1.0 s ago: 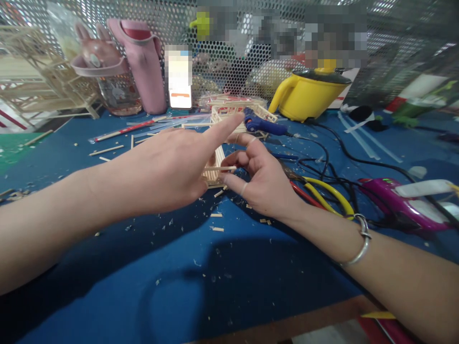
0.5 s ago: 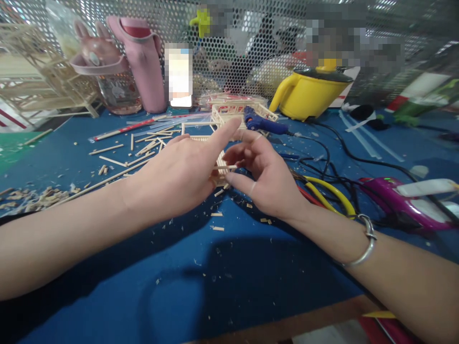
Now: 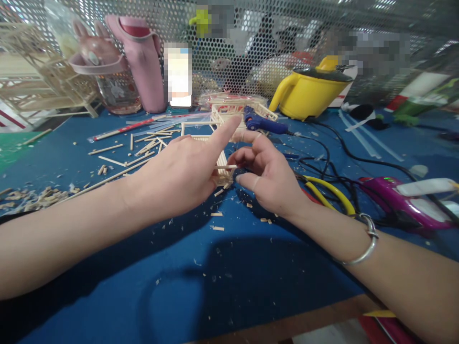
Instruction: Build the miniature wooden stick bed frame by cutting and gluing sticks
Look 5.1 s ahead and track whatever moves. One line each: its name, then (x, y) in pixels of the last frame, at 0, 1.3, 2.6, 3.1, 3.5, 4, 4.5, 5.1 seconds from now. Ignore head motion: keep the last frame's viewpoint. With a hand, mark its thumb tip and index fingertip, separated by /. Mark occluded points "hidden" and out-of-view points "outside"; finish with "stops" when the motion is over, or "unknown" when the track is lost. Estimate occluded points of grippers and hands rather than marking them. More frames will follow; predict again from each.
blue hot glue gun: (264, 123) (264, 123) (264, 123) (256, 120) (294, 88) (277, 204) (288, 200) (286, 199)
left hand: (219, 173)/(237, 118) (210, 171)/(243, 107) (209, 171)/(236, 119) (207, 171)/(233, 115) (208, 171)/(230, 108) (208, 170)/(228, 103) (208, 171)/(231, 110) (208, 172)/(231, 110)
right hand: (236, 177)/(230, 141) (222, 177)/(223, 144) (284, 122)/(283, 95) (261, 132)/(259, 121) (283, 109)/(283, 110) (272, 220)/(260, 194) (281, 216)/(269, 188) (278, 213)/(270, 186)

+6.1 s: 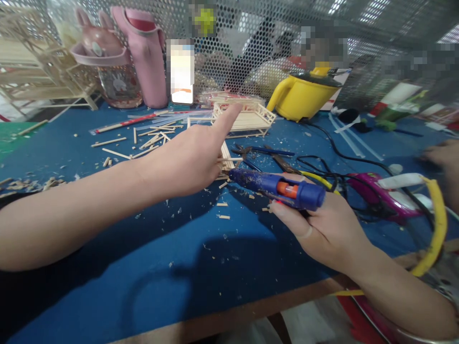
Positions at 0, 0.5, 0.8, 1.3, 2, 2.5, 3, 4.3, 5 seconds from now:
blue hot glue gun: (280, 188) (294, 189) (353, 139) (262, 129) stops
miniature wooden stick bed frame: (224, 161) (224, 161) (223, 159) (222, 158) (219, 156) (218, 154) (218, 155) (220, 157) (207, 153)
left hand: (219, 162)/(239, 104) (215, 163)/(239, 105) (213, 162)/(239, 103) (215, 160)/(238, 106) (214, 161)/(235, 109) (218, 164)/(233, 114) (218, 166)/(234, 113) (216, 170)/(238, 113) (141, 94)/(115, 36)
right hand: (271, 202)/(262, 182) (284, 201)/(273, 184) (332, 154)/(326, 173) (273, 135)/(264, 119) (275, 134)/(261, 98) (233, 166)/(229, 126) (232, 166)/(224, 134) (254, 154)/(250, 130) (307, 105)/(322, 84)

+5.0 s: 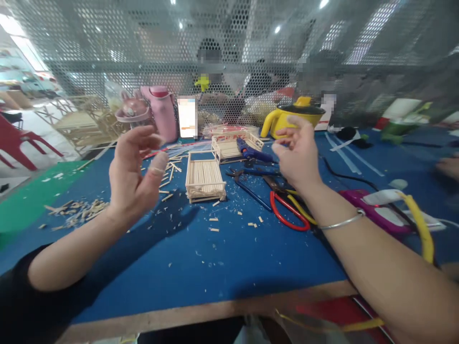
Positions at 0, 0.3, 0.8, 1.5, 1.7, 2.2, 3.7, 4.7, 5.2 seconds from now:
left hand: (154, 155)/(143, 130) (155, 168)/(154, 166) (155, 173)/(158, 171) (162, 178)/(167, 176) (161, 175)/(162, 160) (194, 207)/(181, 164) (190, 200)/(184, 200) (188, 201)/(184, 198) (172, 189)/(172, 176)
right hand: (271, 142)/(279, 128) (276, 178)/(270, 175) (281, 242)/(275, 227) (255, 221)/(275, 160) (223, 194)/(219, 139) (215, 201)/(210, 156) (211, 197)/(209, 191) (238, 185)/(229, 150) unknown

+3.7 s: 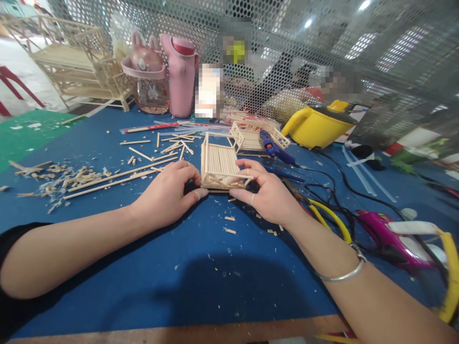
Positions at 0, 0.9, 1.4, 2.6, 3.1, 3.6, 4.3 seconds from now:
short wooden stick piece: (229, 218) (229, 218) (229, 218) (229, 218) (229, 218) (229, 218) (241, 190)
left hand: (206, 190)/(198, 189) (204, 191)/(198, 187) (192, 173)/(196, 158) (197, 175)/(202, 159) (197, 179)/(205, 163) (197, 178)/(203, 164) (201, 182)/(207, 167)
right hand: (231, 191)/(229, 184) (272, 185)/(272, 139) unknown

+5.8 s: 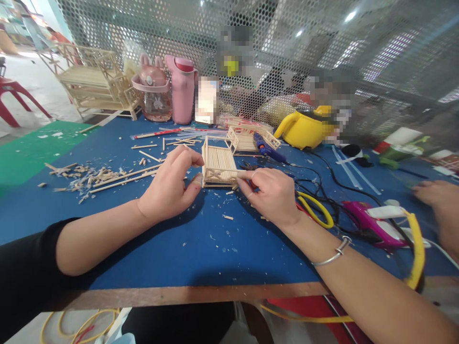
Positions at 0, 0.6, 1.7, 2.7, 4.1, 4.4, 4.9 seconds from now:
blue hot glue gun: (269, 151) (269, 151) (280, 130) (272, 184) (278, 187) (273, 185) (299, 141)
short wooden stick piece: (236, 182) (233, 201) (241, 202) stops
left hand: (198, 175)/(203, 167) (200, 176)/(205, 168) (206, 181)/(206, 166) (205, 181)/(208, 177) stops
right hand: (241, 179)/(240, 181) (247, 199)/(237, 199) (280, 145)/(281, 131) (278, 197)/(274, 203) (280, 203)/(272, 198) (277, 202)/(272, 201) (296, 157)/(292, 147)

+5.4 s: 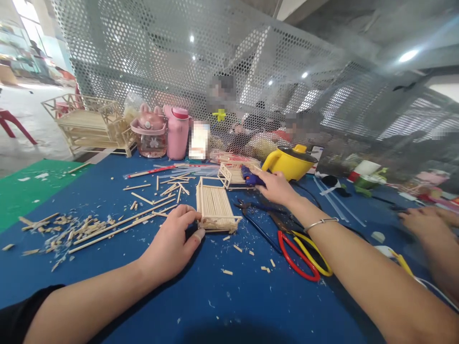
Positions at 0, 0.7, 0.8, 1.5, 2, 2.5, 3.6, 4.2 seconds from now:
miniature wooden stick bed frame: (215, 206) (214, 209) (213, 208) (213, 209) (212, 208) (212, 208) (227, 209) (227, 208)
short wooden stick piece: (237, 248) (237, 248) (237, 248) (231, 225) (230, 224) (229, 225) hidden hidden
left hand: (201, 229)/(203, 225) (201, 229)/(201, 225) (200, 229)/(201, 224) (195, 231)/(199, 204) (197, 231)/(200, 205) (197, 231)/(201, 207) (224, 226)/(239, 189) (222, 223)/(236, 189)
right hand: (257, 185)/(251, 172) (253, 208)/(249, 205) (243, 237)/(242, 238) (236, 227)/(237, 227) (234, 225)/(236, 227) (233, 230)/(232, 223) (238, 228)/(241, 197) (236, 225)/(237, 198)

